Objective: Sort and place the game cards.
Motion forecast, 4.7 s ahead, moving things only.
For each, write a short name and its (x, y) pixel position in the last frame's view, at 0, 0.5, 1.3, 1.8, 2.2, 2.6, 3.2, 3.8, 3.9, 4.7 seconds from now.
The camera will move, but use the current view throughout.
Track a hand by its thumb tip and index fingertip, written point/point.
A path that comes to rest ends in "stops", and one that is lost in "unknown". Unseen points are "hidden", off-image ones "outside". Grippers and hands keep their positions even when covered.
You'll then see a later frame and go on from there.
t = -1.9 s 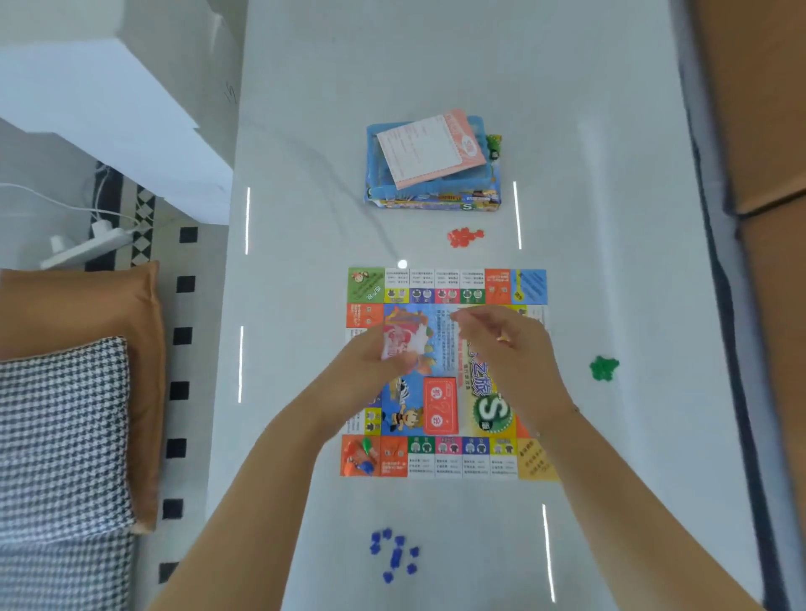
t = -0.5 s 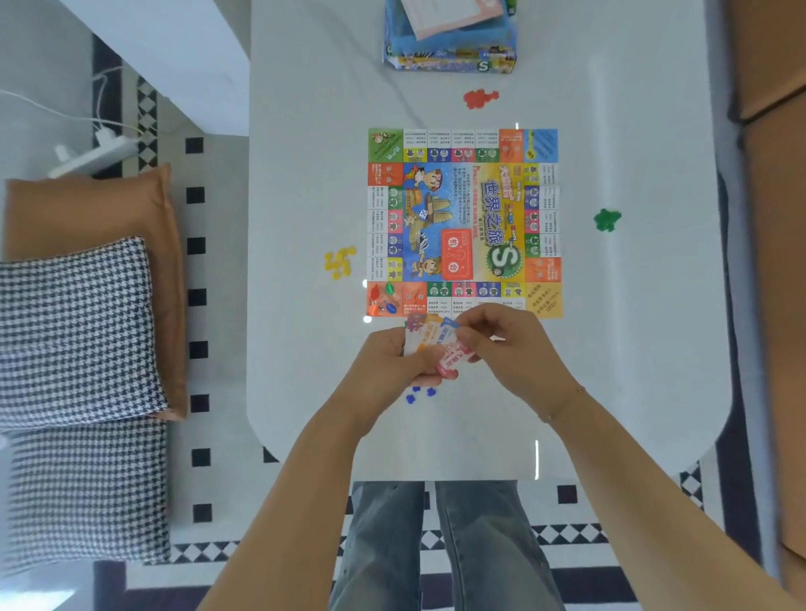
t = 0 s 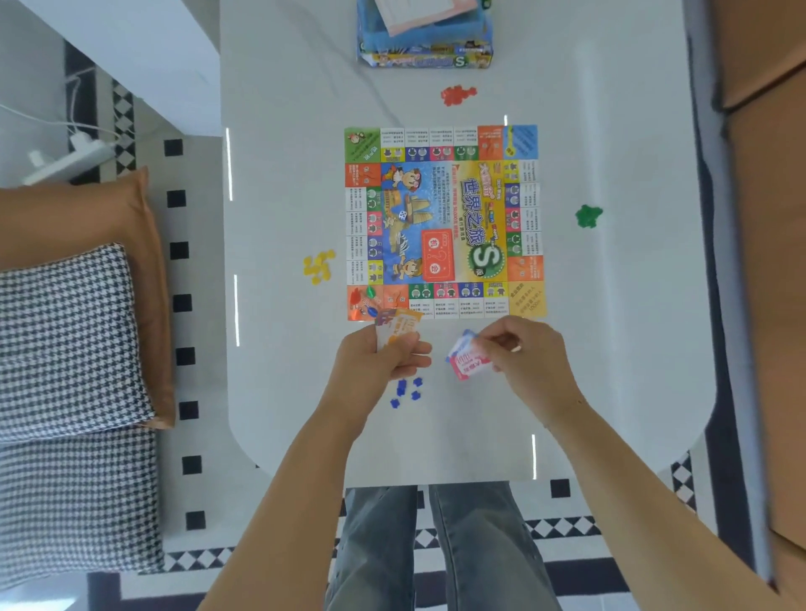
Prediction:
stack of small game cards: (398, 329) (405, 338) (442, 325) (493, 267) (549, 201) (542, 188) (510, 188) (480, 178) (478, 175) (456, 144)
pink and blue game cards: (469, 357) (460, 381) stops
orange game cards: (403, 328) (412, 337) (467, 345) (549, 276) (596, 174) (589, 164) stops
pink and purple game cards: hidden hidden hidden hidden hidden hidden hidden (502, 203) (501, 202) (495, 171)
left hand: (414, 332)/(421, 334) (423, 346)/(424, 345) (460, 338)/(469, 337) (508, 275)/(514, 281) (553, 204)/(571, 212) (555, 188)/(559, 188) (538, 193)/(536, 192) (501, 180)/(506, 185) (500, 181)/(507, 178) (477, 142)/(480, 147)
right hand: (478, 340)/(478, 343) (466, 345)/(478, 330) (476, 330)/(474, 327) (561, 267)/(561, 276) (606, 167)/(611, 169) (604, 142)/(618, 123) (521, 177)/(533, 187) (501, 167)/(503, 164) (497, 168)/(502, 171) (505, 140)/(508, 141)

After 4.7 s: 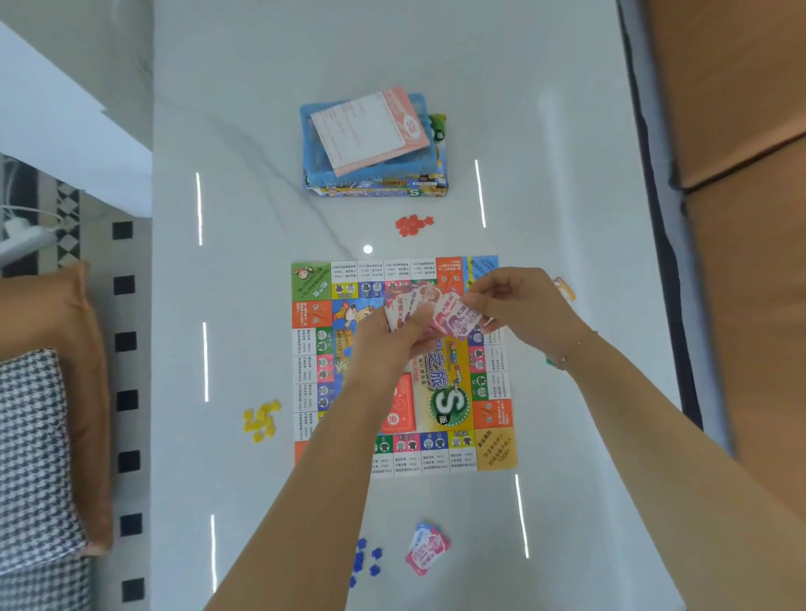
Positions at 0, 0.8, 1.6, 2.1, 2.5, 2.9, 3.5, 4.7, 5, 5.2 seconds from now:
stack of small game cards: (409, 307) (395, 264) (338, 388) (123, 488) (75, 501) (168, 487) (315, 483) (394, 493) (400, 497) (441, 479)
pink and purple game cards: (456, 315) (454, 224) stops
purple and brown game cards: hidden (412, 261) (371, 391) (215, 403) (224, 376) stops
brown and pink game cards: hidden hidden hidden hidden hidden hidden (334, 485) (439, 542) (436, 523) (436, 523)
blue game cards: hidden hidden hidden hidden hidden hidden hidden (406, 494) (412, 499) (459, 489)
left hand: (432, 309)/(435, 309) (416, 265)/(416, 262) (354, 390)/(368, 382) (146, 485)/(155, 472) (95, 498)/(105, 483) (189, 500)/(202, 492) (325, 496)/(344, 479) (409, 496)/(410, 483) (418, 501)/(419, 486) (463, 490)/(462, 474)
right hand: (463, 299)/(467, 299) (460, 201)/(473, 206) (372, 375)/(372, 369) (225, 394)/(228, 389) (227, 364)/(234, 347) (184, 469)/(196, 480) (328, 479)/(332, 483) (441, 534)/(451, 541) (470, 503)/(487, 518) (476, 470)/(473, 473)

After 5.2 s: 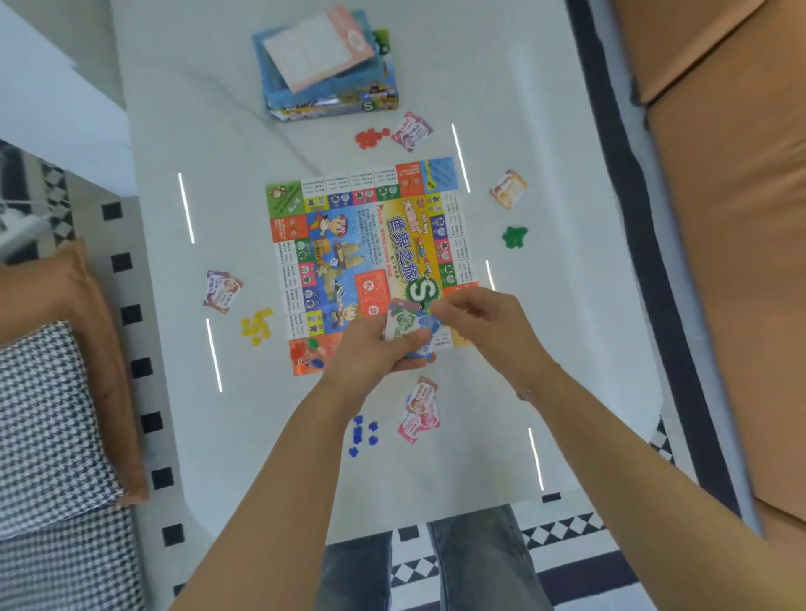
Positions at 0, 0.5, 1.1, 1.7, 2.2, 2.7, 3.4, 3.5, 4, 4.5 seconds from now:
stack of small game cards: (409, 325) (454, 295) (476, 252) (472, 191) (447, 200) (419, 192) (375, 184) (371, 180) (351, 160) (300, 194)
blue game cards: (426, 331) (483, 303) (523, 241) (516, 183) stops
green game cards: hidden (453, 299) (485, 257) (481, 200) (467, 213) (441, 219) (413, 208) (409, 199) (420, 134) (422, 133)
blue game cards: hidden hidden hidden hidden hidden hidden hidden (382, 184) (364, 168) (322, 195)
left hand: (428, 329)/(428, 321) (470, 298)/(477, 295) (492, 248)/(487, 244) (488, 192)/(487, 188) (459, 194)/(470, 198) (439, 199)/(438, 191) (400, 186)/(395, 184) (391, 180)/(387, 180) (369, 161)/(364, 156) (323, 189)/(325, 187)
right hand: (435, 307)/(435, 314) (492, 285)/(491, 289) (538, 226)/(532, 227) (524, 163)/(533, 150) (474, 189)/(478, 198) (437, 197)/(440, 200) (411, 187)/(416, 185) (413, 179)/(419, 176) (421, 114)/(431, 102) (326, 182)/(325, 184)

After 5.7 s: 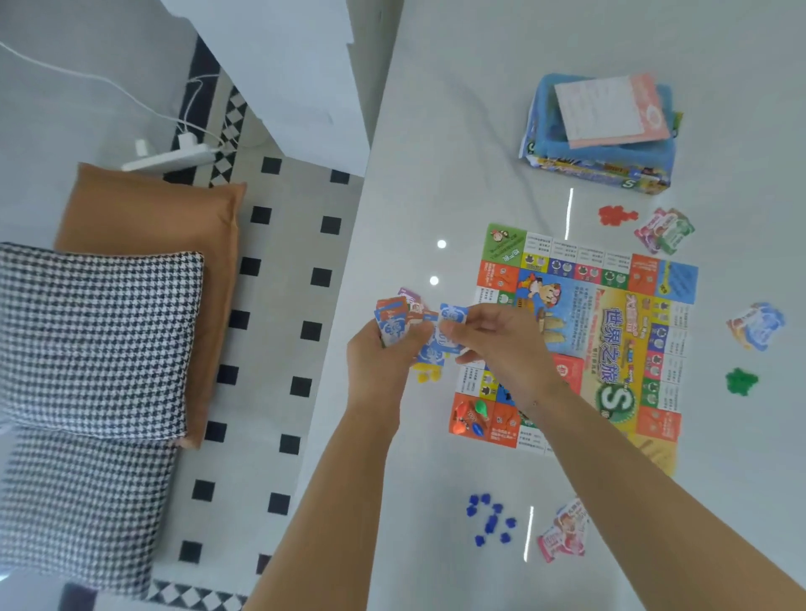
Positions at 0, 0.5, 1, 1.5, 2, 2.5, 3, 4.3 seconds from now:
stack of small game cards: (398, 320) (341, 317) (362, 327) (467, 354) (575, 399) (586, 445) (547, 455) (639, 427)
blue game cards: (450, 328) (415, 306) stops
brown game cards: hidden (363, 322) (380, 335) (492, 368) (598, 411) (620, 437) (585, 533) (580, 527)
left hand: (427, 323)/(423, 318) (369, 313)/(359, 308) (388, 327)/(388, 319) (501, 356)/(499, 345) (606, 396)/(610, 389) (596, 431)/(601, 417) (565, 465)/(565, 452) (652, 443)/(655, 430)
right hand: (445, 324)/(450, 329) (420, 296)/(425, 304) (422, 292)/(425, 293) (499, 372)/(499, 381) (602, 420)/(598, 422) (629, 451)/(621, 449) (592, 542)/(588, 549) (671, 442)/(668, 447)

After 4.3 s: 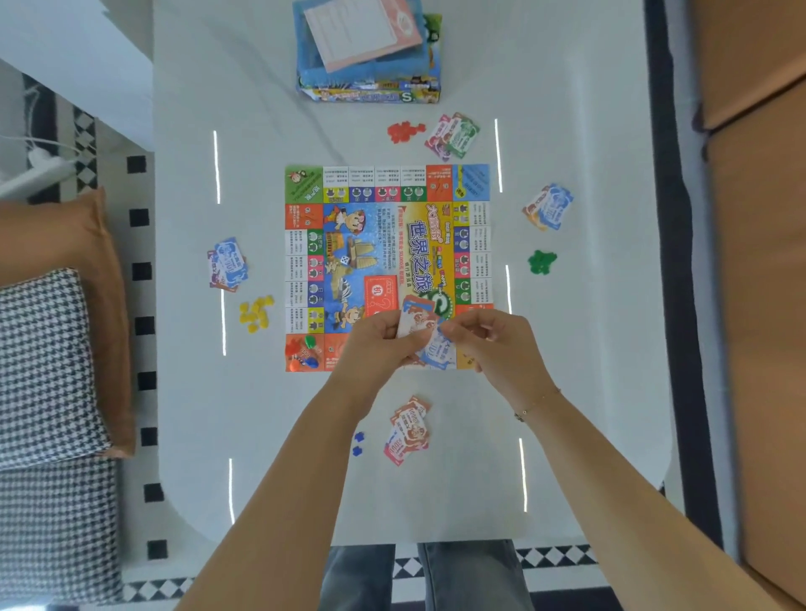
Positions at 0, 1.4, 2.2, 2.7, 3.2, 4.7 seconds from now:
stack of small game cards: (417, 320) (454, 259) (488, 223) (481, 216) (488, 208) (479, 223)
blue and brown game cards: (438, 349) (510, 264) (529, 244) (536, 232) (540, 223) hidden
red and blue game cards: hidden (471, 260) (500, 221) (498, 215) (511, 205) (520, 227)
left hand: (428, 331)/(434, 319) (470, 260)/(470, 255) (520, 234)/(501, 217) (514, 221)/(494, 218) (517, 211)/(502, 202) (514, 226)/(502, 216)
right hand: (445, 326)/(445, 331) (530, 249)/(525, 253) (542, 227)/(542, 223) (552, 215)/(554, 218) (556, 209)/(554, 211) (537, 221)/(537, 221)

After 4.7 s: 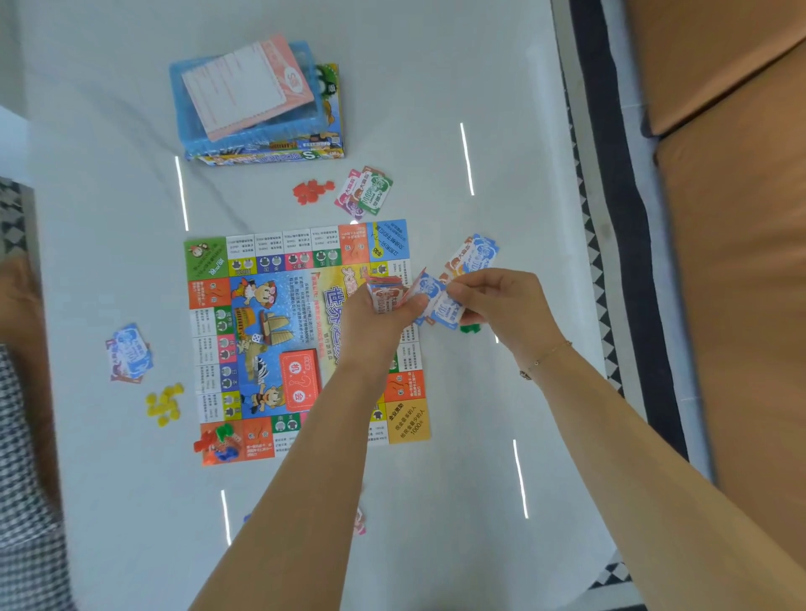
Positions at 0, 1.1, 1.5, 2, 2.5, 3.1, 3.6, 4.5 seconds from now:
stack of small game cards: (389, 295) (370, 281) (299, 289) (268, 261) (271, 258) (201, 360) (95, 413) (33, 440)
red and blue game cards: (431, 299) (404, 286) (375, 260) (363, 185) stops
reddish-brown game cards: hidden hidden (309, 289) (282, 264) (287, 260) (228, 349) (158, 397) (133, 352)
left hand: (426, 296)/(415, 284) (414, 294)/(409, 273) (339, 291)/(344, 288) (302, 258)/(285, 277) (285, 265)/(304, 267) (226, 360)/(230, 356) (111, 417)/(136, 405) (20, 418)/(54, 436)
right hand: (450, 289)/(449, 290) (405, 265)/(409, 265) (387, 248)/(392, 253) (373, 171)/(376, 170) (326, 226)/(325, 228) (217, 334)/(223, 335) (119, 393)/(129, 388) (127, 337)/(134, 328)

